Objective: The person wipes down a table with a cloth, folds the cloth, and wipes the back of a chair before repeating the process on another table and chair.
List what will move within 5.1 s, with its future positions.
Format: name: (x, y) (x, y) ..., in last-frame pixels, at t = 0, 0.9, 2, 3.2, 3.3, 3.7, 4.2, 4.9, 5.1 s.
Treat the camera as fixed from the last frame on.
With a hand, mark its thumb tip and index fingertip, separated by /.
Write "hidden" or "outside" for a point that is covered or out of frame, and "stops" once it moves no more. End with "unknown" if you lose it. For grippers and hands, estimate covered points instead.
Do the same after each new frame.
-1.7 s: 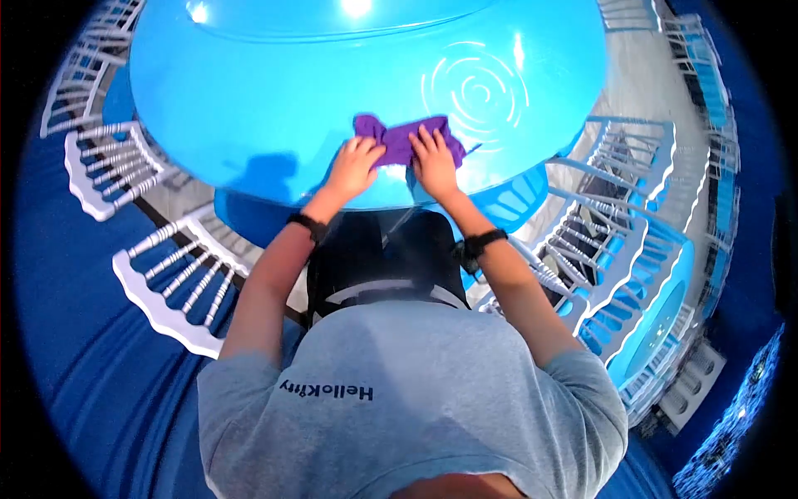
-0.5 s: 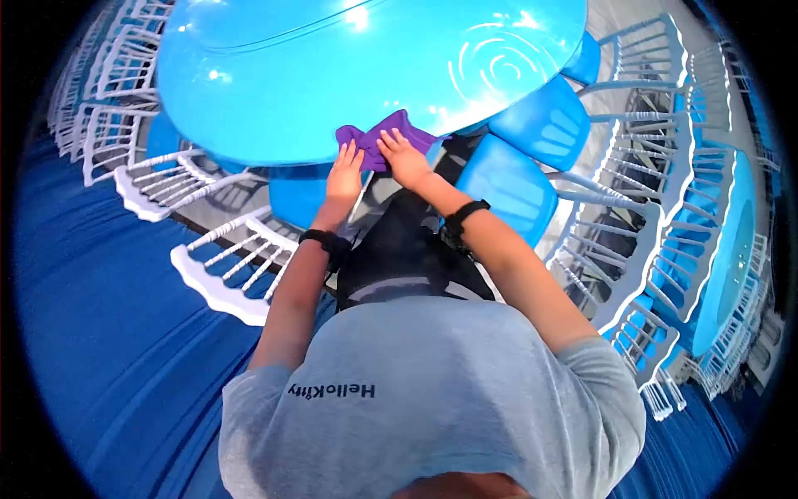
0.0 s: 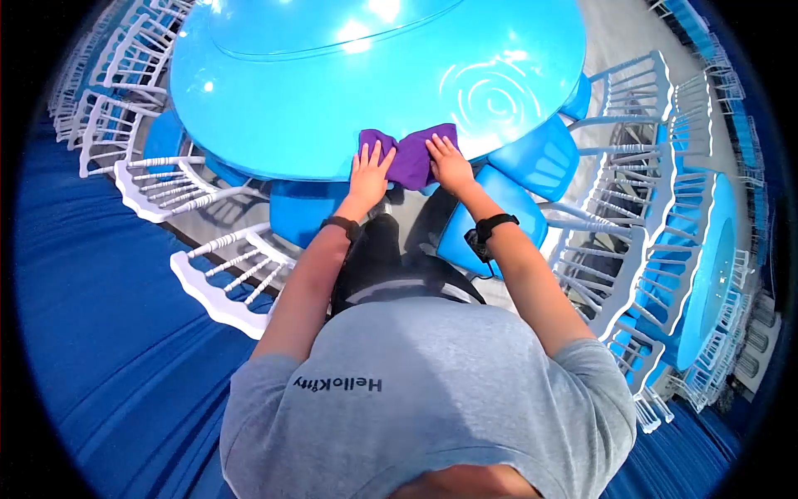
purple cloth: (410, 155) (399, 125) (394, 59) (392, 119) (392, 116) (391, 102) (390, 101) (391, 39) (410, 55)
left hand: (384, 180)/(394, 149) (353, 156)/(358, 145) (311, 31)/(313, 28) (345, 159)/(345, 161) (341, 144)/(341, 147) (336, 86)/(323, 72) (386, 119)/(379, 95) (389, 57)/(378, 38) (403, 71)/(397, 50)
right hand: (433, 163)/(428, 140) (446, 158)/(447, 140) (480, 9)/(473, 9) (462, 143)/(463, 148) (458, 121)/(458, 126) (437, 76)/(436, 59) (399, 119)/(404, 92) (396, 52)/(397, 36) (410, 64)/(415, 48)

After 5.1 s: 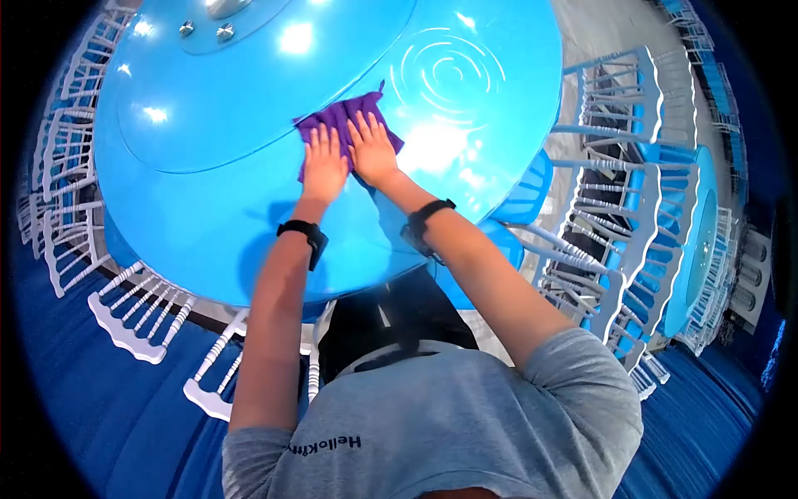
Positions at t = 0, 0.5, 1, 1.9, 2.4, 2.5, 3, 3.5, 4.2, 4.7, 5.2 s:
purple cloth: (347, 132) (397, 232) (400, 184) (419, 201) (443, 144) (448, 122) (446, 113) (410, 187) (362, 251) (337, 185) (304, 154)
left hand: (343, 155)/(330, 129) (387, 258)/(392, 231) (399, 203)/(395, 175) (415, 223)/(419, 195) (440, 157)/(444, 132) (447, 132)/(451, 107) (445, 120)/(442, 96) (403, 208)/(404, 178) (351, 274)/(351, 245) (338, 206)/(326, 178) (307, 174)/(291, 153)
right hand: (349, 147)/(351, 120) (402, 260)/(407, 231) (403, 197)/(407, 169) (418, 221)/(429, 195) (442, 158)/(452, 134) (449, 132)/(458, 110) (446, 119)/(458, 98) (407, 205)/(421, 177) (380, 270)/(372, 241) (350, 202)/(336, 173) (318, 165)/(307, 135)

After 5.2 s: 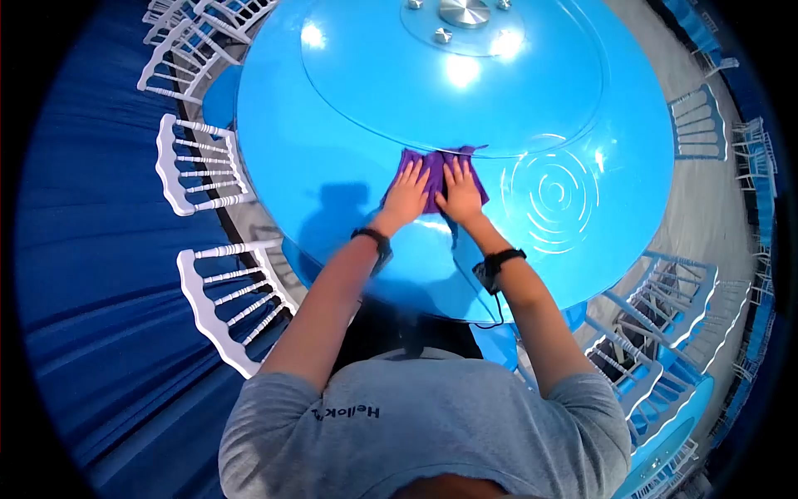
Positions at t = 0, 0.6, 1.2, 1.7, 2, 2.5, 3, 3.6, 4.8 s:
purple cloth: (435, 177) (459, 181) (480, 198) (487, 239) (498, 252) (490, 195) (448, 193) (429, 196) (400, 231)
round glass turntable: (459, 35) (462, 16) (469, 30) (470, 60) (467, 60) (457, 65) (459, 74) (454, 90) (454, 90)
left hand: (426, 193)/(428, 169) (381, 132)/(379, 124) (412, 159)/(418, 160) (389, 198)/(397, 203) (370, 177)/(375, 180) (375, 184)/(374, 183) (372, 181)/(374, 183) (388, 207)/(392, 216) (349, 191)/(371, 187)
right hand: (438, 193)/(447, 165) (489, 154)/(474, 156) (513, 171)/(502, 177) (522, 216)/(510, 221) (526, 220)/(516, 233) (480, 201)/(506, 179) (457, 218)/(449, 196) (433, 227)/(430, 203) (455, 240)/(449, 221)

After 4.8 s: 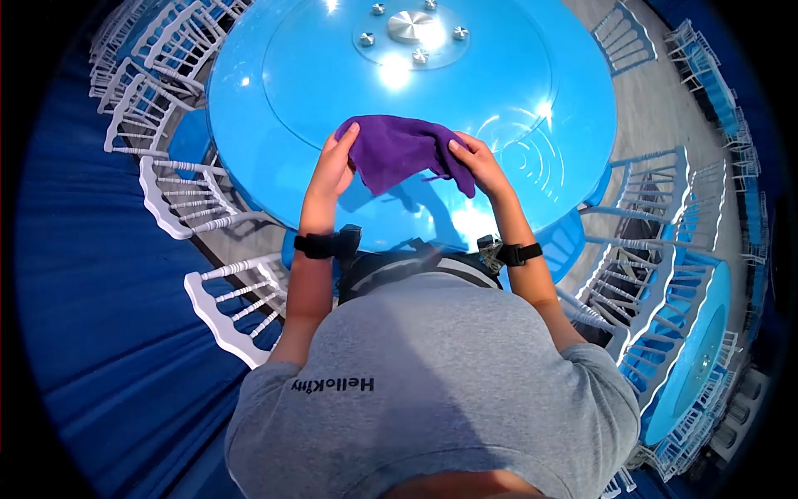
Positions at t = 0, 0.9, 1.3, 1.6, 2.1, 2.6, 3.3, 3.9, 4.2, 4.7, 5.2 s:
purple cloth: (401, 150) (421, 160) (423, 164) (422, 167) (561, 97) (470, 129) (520, 109) (456, 128) (520, 117) (438, 138) (434, 133)
round glass turntable: (409, 45) (409, 45) (409, 45) (409, 45) (409, 43) (409, 56) (406, 62) (405, 64) (398, 72) (403, 69) (395, 66)
left hand: (352, 124)/(368, 120) (390, 111)/(369, 94) (421, 143)/(421, 142) (411, 134)/(405, 142) (326, 144)/(329, 153) (356, 164)/(354, 167) (330, 157)/(335, 158) (402, 167)/(408, 174) (347, 163)/(353, 171) (348, 165)/(354, 172) (357, 167)/(356, 171)
right hand: (449, 143)/(438, 136) (449, 128)/(421, 132) (441, 156)/(418, 150) (432, 165)/(419, 156) (563, 103)/(546, 94) (425, 144)/(438, 141) (509, 128)/(516, 112) (469, 162)/(458, 140) (500, 136)/(508, 127) (450, 172)/(437, 147) (403, 165)/(417, 144)

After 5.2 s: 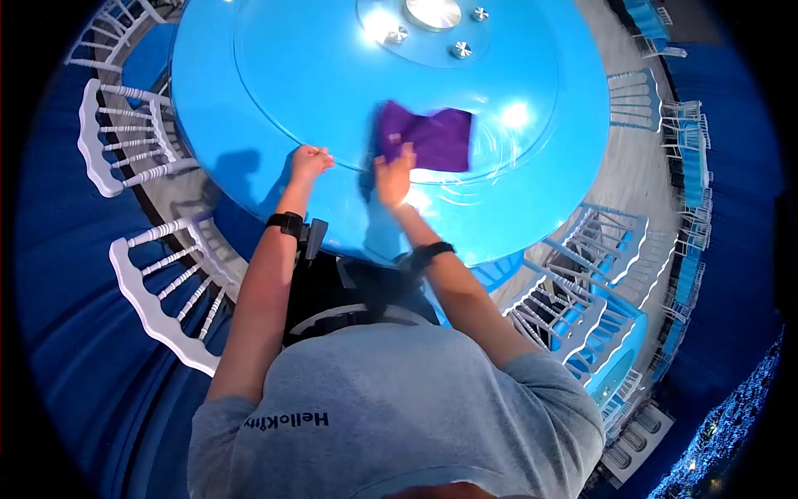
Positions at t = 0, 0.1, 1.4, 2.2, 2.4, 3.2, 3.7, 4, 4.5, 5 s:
purple cloth: (425, 137) (393, 139) (501, 137) (484, 145) (444, 157) (397, 191) (552, 204) (478, 160) (366, 130) (487, 131)
round glass turntable: (414, 50) (414, 51) (412, 47) (409, 44) (412, 40) (428, 43) (411, 47) (397, 59) stops
left hand: (326, 148)/(323, 151) (329, 152)/(326, 156) (315, 141)/(314, 149) (369, 162)/(369, 178) (374, 163)/(370, 182) (403, 155)/(406, 139) (318, 145)/(320, 153) (304, 139)/(306, 146) (305, 143)/(307, 144) (339, 154)/(341, 161)
right hand: (379, 161)/(401, 143) (358, 180)/(368, 150) (472, 133)/(477, 126) (455, 175)/(464, 165) (405, 179)/(409, 168) (419, 207)/(395, 186) (551, 202)/(549, 193) (439, 158)/(444, 155) (355, 165)/(361, 142) (488, 155)/(501, 139)

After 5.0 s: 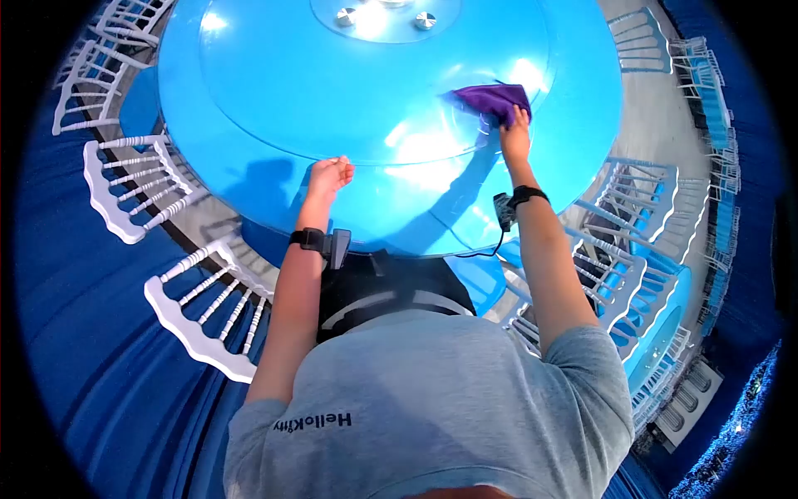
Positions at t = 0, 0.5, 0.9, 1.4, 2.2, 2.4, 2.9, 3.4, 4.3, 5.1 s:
purple cloth: (493, 101) (354, 135) (501, 108) (366, 145) (402, 128) (448, 131) (466, 173) (477, 158) (541, 150) (314, 109)
round glass turntable: (379, 44) (381, 50) (376, 46) (380, 49) (366, 14) (372, 5) outside outside outside (357, 4)
left hand: (345, 155)/(348, 161) (362, 160)/(364, 159) (344, 153)/(348, 161) (334, 157)/(334, 163) (341, 155)/(344, 169) (264, 142)/(259, 147) (252, 131)/(239, 131) (287, 121)/(270, 123) (349, 132)/(354, 136) (297, 154)/(286, 137)
right hand: (499, 126)/(509, 107) (369, 164)/(358, 148) (505, 136)/(507, 117) (374, 164)/(362, 152) (394, 162)/(390, 135) (447, 161)/(451, 135) (457, 146)/(444, 150) (484, 136)/(474, 134) (535, 154)/(532, 149) (284, 155)/(280, 129)

